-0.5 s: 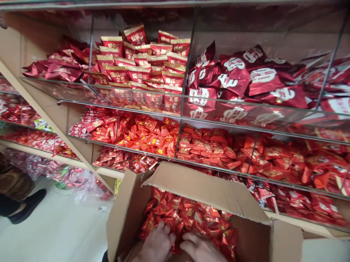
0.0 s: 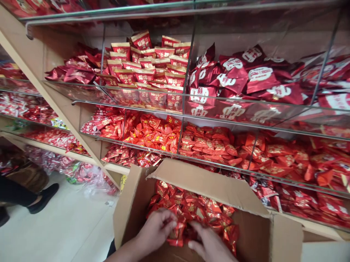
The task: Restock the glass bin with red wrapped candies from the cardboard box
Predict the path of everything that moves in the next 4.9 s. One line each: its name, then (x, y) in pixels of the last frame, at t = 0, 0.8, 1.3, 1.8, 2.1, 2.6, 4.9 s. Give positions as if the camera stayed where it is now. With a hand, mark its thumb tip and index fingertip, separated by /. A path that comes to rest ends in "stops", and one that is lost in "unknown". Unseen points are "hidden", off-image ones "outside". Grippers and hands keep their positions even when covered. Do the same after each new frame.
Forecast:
red wrapped candy with gold print: (177, 232) (192, 206) (194, 215) (197, 223) (192, 199) (209, 161) hidden
left hand: (176, 222)/(177, 226) (191, 210)/(188, 204) (195, 221)/(194, 216) unknown
right hand: (192, 246)/(186, 225) (196, 206)/(196, 210) (200, 212)/(193, 213) (201, 219)/(202, 217) (198, 198)/(196, 197) (214, 165)/(212, 170) (204, 156)/(205, 160)

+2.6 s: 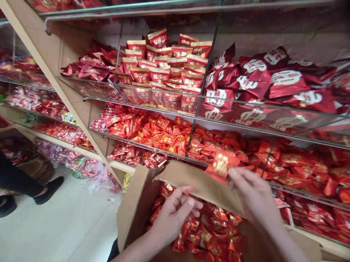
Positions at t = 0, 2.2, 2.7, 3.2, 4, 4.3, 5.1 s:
right hand: (227, 171)/(225, 176) (214, 160)/(215, 164) (220, 160)/(217, 158) (225, 162)/(219, 163) (238, 167)/(237, 173) (245, 171)/(232, 174) (246, 165)/(244, 167)

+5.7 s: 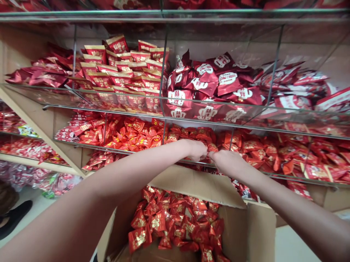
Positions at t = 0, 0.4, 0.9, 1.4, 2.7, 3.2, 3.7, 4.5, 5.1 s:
left hand: (198, 160)/(200, 164) (195, 159)/(199, 164) (194, 160)/(196, 164) (192, 159)/(197, 164) (188, 162)/(196, 166) (188, 174)/(198, 166) (147, 249)/(158, 222) (149, 249)/(157, 224) (177, 229)/(178, 219)
right hand: (214, 158)/(212, 159) (215, 158)/(212, 158) (215, 161)/(209, 165) (210, 159)/(209, 163) (209, 161)/(212, 168) (212, 171)/(209, 161) (173, 247)/(159, 227) (169, 233)/(162, 233) (178, 209)/(178, 220)

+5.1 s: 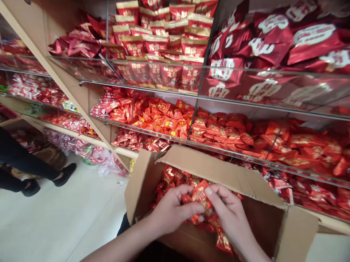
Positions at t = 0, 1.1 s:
red wrapped candy with gold print: (201, 196) (190, 181)
left hand: (207, 210)/(206, 201) (195, 189)/(186, 161)

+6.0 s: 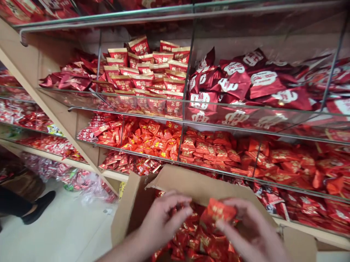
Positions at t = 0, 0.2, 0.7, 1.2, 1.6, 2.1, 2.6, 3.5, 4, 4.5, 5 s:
red wrapped candy with gold print: (218, 214) (219, 155) (204, 154) (202, 153) (205, 152) (190, 144) (189, 141) stops
red wrapped candy with gold print: hidden hidden hidden hidden hidden (167, 168) (168, 209) (174, 201) (182, 209) (195, 205) (197, 206)
left hand: (190, 210)/(193, 205) (190, 162)/(195, 157) (195, 146)/(199, 143) (193, 150)/(198, 149) (196, 148)/(201, 146) (165, 163)/(168, 149) (167, 204)/(171, 189) (172, 194)/(170, 182) (185, 205)/(183, 186) (202, 213)/(194, 190) (203, 218)/(198, 201)
right hand: (218, 225)/(219, 207) (225, 164)/(229, 156) (206, 154)/(204, 153) (205, 152)/(204, 153) (205, 155)/(204, 155) (192, 151)/(192, 154) (200, 151)/(198, 149) (205, 148)/(201, 148) (192, 208)/(186, 203) (204, 208)/(203, 215) (204, 211)/(202, 212)

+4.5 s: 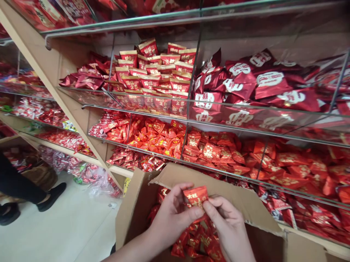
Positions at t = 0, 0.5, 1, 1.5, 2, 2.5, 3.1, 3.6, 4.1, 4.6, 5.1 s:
red wrapped candy with gold print: (196, 201) (198, 201) (219, 155) (206, 150) (203, 150) (204, 149) (204, 152) hidden hidden hidden hidden
left hand: (202, 208)/(196, 187) (203, 213)/(199, 197) (211, 146)/(216, 148) unknown
right hand: (205, 205)/(204, 211) (205, 207)/(203, 208) (223, 154)/(226, 154) (209, 152)/(210, 152) (207, 152)/(207, 153) (207, 151)/(209, 154) (210, 153)/(207, 152) (218, 140)/(215, 136) (219, 155)/(218, 148) (224, 146)/(217, 141) (206, 149)/(205, 150)

